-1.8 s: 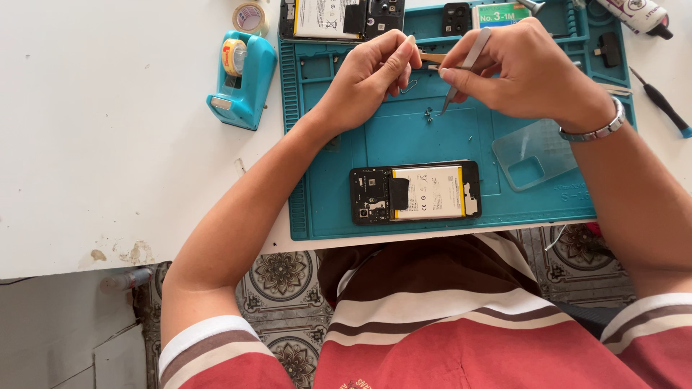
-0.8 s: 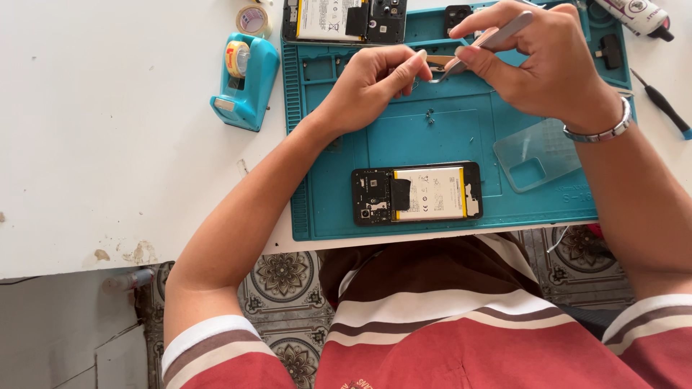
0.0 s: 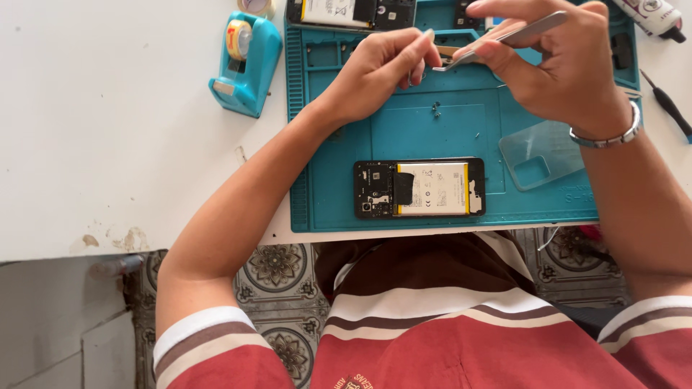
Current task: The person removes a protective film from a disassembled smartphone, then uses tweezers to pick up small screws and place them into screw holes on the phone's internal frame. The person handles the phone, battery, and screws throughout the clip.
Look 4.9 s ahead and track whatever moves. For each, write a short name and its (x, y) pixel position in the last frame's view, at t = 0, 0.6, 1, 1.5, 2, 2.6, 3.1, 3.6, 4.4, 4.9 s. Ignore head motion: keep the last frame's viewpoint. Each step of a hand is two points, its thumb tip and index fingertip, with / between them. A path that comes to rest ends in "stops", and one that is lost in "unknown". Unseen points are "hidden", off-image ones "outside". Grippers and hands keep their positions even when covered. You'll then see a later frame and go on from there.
curved metal tweezers: (500, 42) (408, 178) (404, 185) (403, 187) (440, 122) (478, 80) (474, 84) (482, 74) (487, 58) (497, 34)
tiny screw: (435, 69) (369, 205) (366, 208) (367, 207) hidden hidden hidden hidden hidden hidden
left hand: (426, 41)/(437, 68) (431, 36)/(441, 67) (431, 38)/(441, 68) (429, 39)/(438, 69) (426, 41)/(435, 70) (422, 45)/(430, 74) (422, 44)/(430, 73) (421, 45)/(430, 73) (434, 61)/(435, 80) (435, 79)/(437, 83)
right hand: (480, 47)/(479, 21) (398, 188)/(375, 169) (397, 196)/(372, 180) (395, 201)/(372, 186) (424, 134)/(411, 120) (471, 92)/(462, 87) (469, 96)/(460, 92) (476, 91)/(464, 81) (475, 66)/(469, 68) (487, 41)/(484, 47)

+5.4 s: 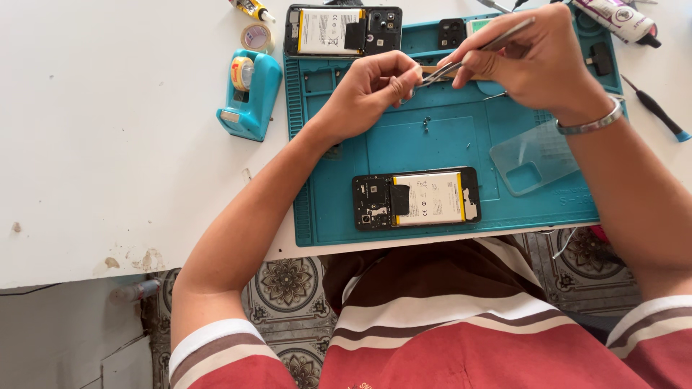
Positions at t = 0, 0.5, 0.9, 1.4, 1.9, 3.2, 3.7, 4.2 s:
curved metal tweezers: (477, 53) (459, 63) (455, 66) (453, 64) (453, 60) (449, 72) (450, 66) (444, 77)
tiny screw: (417, 84) (408, 59) (407, 58) (405, 57) (401, 56) (402, 62) stops
left hand: (415, 79)/(420, 85) (402, 57)/(410, 73) (399, 55)/(408, 70) (396, 53)/(405, 69) (394, 48)/(400, 65) (398, 52)/(400, 73) stops
right hand: (464, 61)/(461, 62) (446, 71)/(444, 65) (441, 70)/(441, 66) (444, 65)/(438, 64) (446, 62)/(440, 59) (435, 74)/(435, 67) (441, 68)/(437, 62) (428, 83)/(428, 73)

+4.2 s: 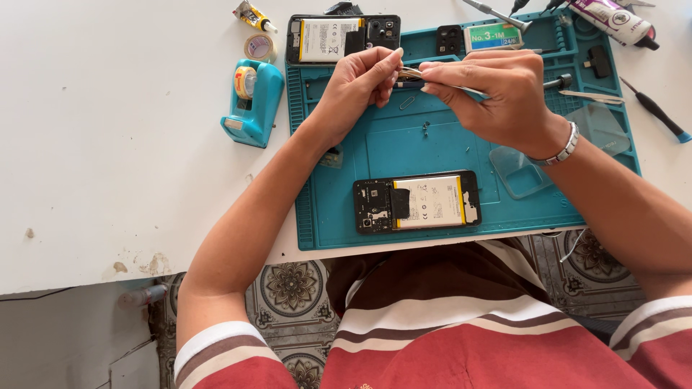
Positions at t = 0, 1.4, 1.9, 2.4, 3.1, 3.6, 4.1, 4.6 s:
curved metal tweezers: (443, 82) (451, 74) (471, 71) (414, 213) (411, 207) (410, 204) (448, 116) (469, 92)
tiny screw: (400, 68) (403, 68) (407, 62) (381, 240) (378, 232) (377, 231) hidden hidden
left hand: (395, 54)/(398, 76) (399, 62)/(402, 80) (404, 59)/(411, 72) (403, 56)/(411, 62) (405, 58)/(410, 72) stops
right hand: (427, 88)/(428, 78) (438, 75)/(435, 71) (454, 68)/(452, 64) (415, 229)/(396, 225) (411, 224)/(393, 220) (411, 225)/(393, 219) (428, 133)/(421, 130) (460, 108)/(457, 102)

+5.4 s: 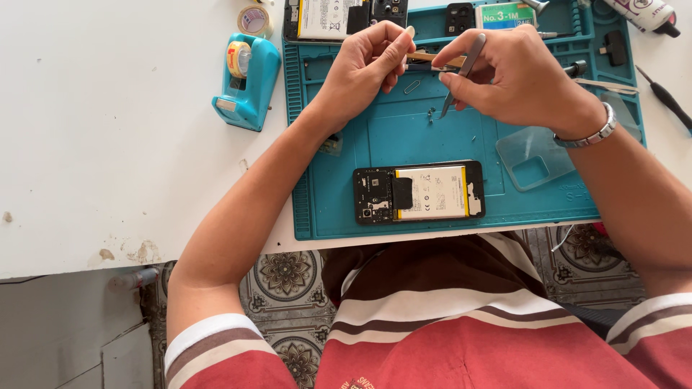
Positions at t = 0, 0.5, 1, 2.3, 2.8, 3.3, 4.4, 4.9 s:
curved metal tweezers: (464, 72) (459, 76) (462, 74) (465, 71) (444, 103) (414, 180) (415, 187) (454, 101)
tiny screw: hidden hidden hidden (432, 121) (414, 160) (392, 219) (391, 218) hidden
right hand: (448, 79)/(441, 64) (443, 81)/(436, 65) (446, 80)/(444, 71) (452, 73)/(455, 35) (432, 115)/(426, 91) (409, 192)/(412, 187) (417, 198)/(412, 195) (438, 120)/(440, 108)

